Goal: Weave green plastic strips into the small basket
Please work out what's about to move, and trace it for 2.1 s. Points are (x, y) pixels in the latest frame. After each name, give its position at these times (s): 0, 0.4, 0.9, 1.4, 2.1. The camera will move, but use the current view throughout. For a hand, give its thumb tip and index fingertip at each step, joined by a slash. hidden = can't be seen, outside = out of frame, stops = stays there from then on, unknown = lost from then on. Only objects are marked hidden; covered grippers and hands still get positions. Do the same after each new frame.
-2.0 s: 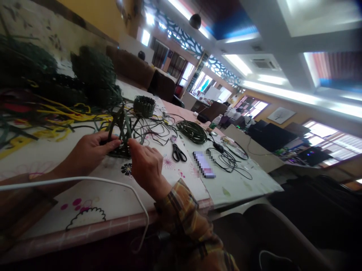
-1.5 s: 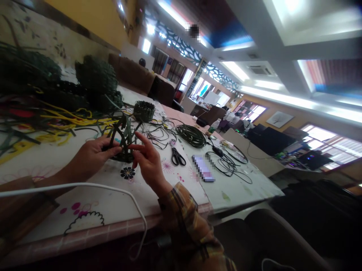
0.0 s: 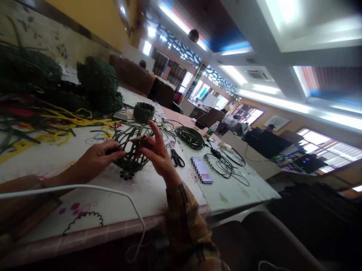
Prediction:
left hand: (125, 152)/(121, 156) (124, 154)/(121, 156) (124, 150)/(121, 152) (122, 146)/(118, 149) (127, 155)/(123, 156)
right hand: (142, 148)/(148, 122) (139, 151)/(143, 125) (147, 143)/(155, 141) (146, 150)/(150, 147) (136, 154)/(131, 150)

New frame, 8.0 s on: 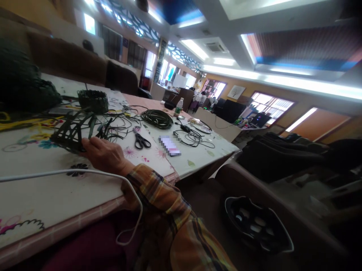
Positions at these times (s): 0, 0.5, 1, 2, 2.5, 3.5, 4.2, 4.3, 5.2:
unfinished dark green woven basket: (74, 135) (72, 136) (61, 142) (70, 143) (65, 147) (65, 148) (64, 151) stops
right hand: (78, 152)/(83, 142) (78, 152)/(82, 141) (72, 160)/(73, 146) (78, 148)/(75, 149) (71, 148)/(70, 152) (74, 149)/(72, 153) (81, 143)/(84, 146) (80, 143)/(84, 147) (79, 142)/(80, 148)

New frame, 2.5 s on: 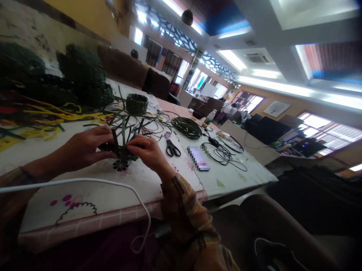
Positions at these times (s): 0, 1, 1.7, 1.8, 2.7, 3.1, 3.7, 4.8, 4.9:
unfinished dark green woven basket: (122, 145) (121, 146) (121, 148) (120, 148) (120, 148) (121, 150) (115, 146) (115, 142) (114, 142)
left hand: (115, 154)/(116, 146) (118, 157)/(119, 144) (114, 146)/(117, 135) (114, 147)/(117, 136) (117, 141)/(118, 138) (116, 141)/(116, 138) (111, 141)/(111, 132) (104, 136)/(109, 132) (104, 135)/(109, 132)
right hand: (127, 147)/(126, 150) (128, 148)/(126, 151) (135, 144)/(135, 147) (134, 144)/(135, 147) (133, 143)/(132, 148) (131, 145)/(132, 146) (117, 142)/(116, 146) (124, 139)/(124, 138) (124, 139)/(125, 136)

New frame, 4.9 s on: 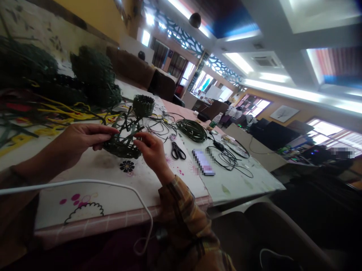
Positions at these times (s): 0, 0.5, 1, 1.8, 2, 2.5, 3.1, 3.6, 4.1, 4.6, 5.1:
unfinished dark green woven basket: (123, 144) (125, 148) (125, 149) (131, 150) (131, 150) (131, 152) (130, 151) (132, 154) (133, 151) stops
left hand: (114, 137)/(118, 133) (117, 142)/(122, 137) (123, 146)/(122, 148) (127, 156)/(128, 155) (126, 156)/(126, 156) (127, 160)/(122, 157) (128, 149)/(127, 147) (129, 153)/(127, 152) (126, 148)/(125, 148) (123, 143)/(123, 145) (129, 151)/(129, 151)
right hand: (133, 141)/(133, 138) (135, 140)/(130, 137) (132, 139)/(128, 142) (146, 142)/(147, 147) (149, 141)/(148, 147) (146, 145)/(148, 149) (141, 165)/(138, 170) (139, 142)/(142, 137) (153, 142)/(149, 146) (155, 146)/(151, 149) (142, 145)/(149, 141)

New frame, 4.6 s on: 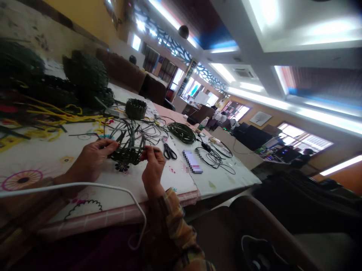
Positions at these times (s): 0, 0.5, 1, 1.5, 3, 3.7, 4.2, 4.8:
unfinished dark green woven basket: (127, 150) (127, 151) (118, 137) (120, 141) (120, 143) (119, 145) (119, 146) (122, 143)
left hand: (121, 143)/(119, 146) (126, 151)/(125, 151) (111, 137)/(110, 138) (117, 143)/(115, 144) (120, 145)/(119, 146) (123, 146)/(120, 146) unknown
right hand: (150, 146)/(146, 149) (139, 145)/(144, 142) (134, 161)/(131, 165) (123, 151)/(124, 155) (126, 155)/(125, 143) (126, 154)/(124, 148) (124, 156)/(121, 151) (128, 152)/(125, 152)

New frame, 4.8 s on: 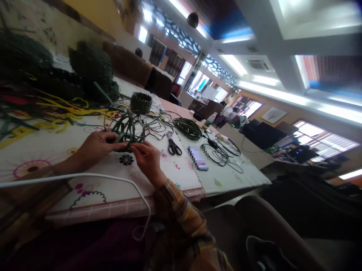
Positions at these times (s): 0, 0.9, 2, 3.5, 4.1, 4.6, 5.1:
unfinished dark green woven basket: (126, 136) (129, 139) (128, 140) (132, 144) (128, 140) stops
right hand: (132, 146)/(129, 146) (136, 143)/(138, 145) (139, 143)/(139, 148) (146, 149)/(148, 153) (143, 156)/(142, 161) (133, 152)/(136, 156) (135, 153)/(136, 156)

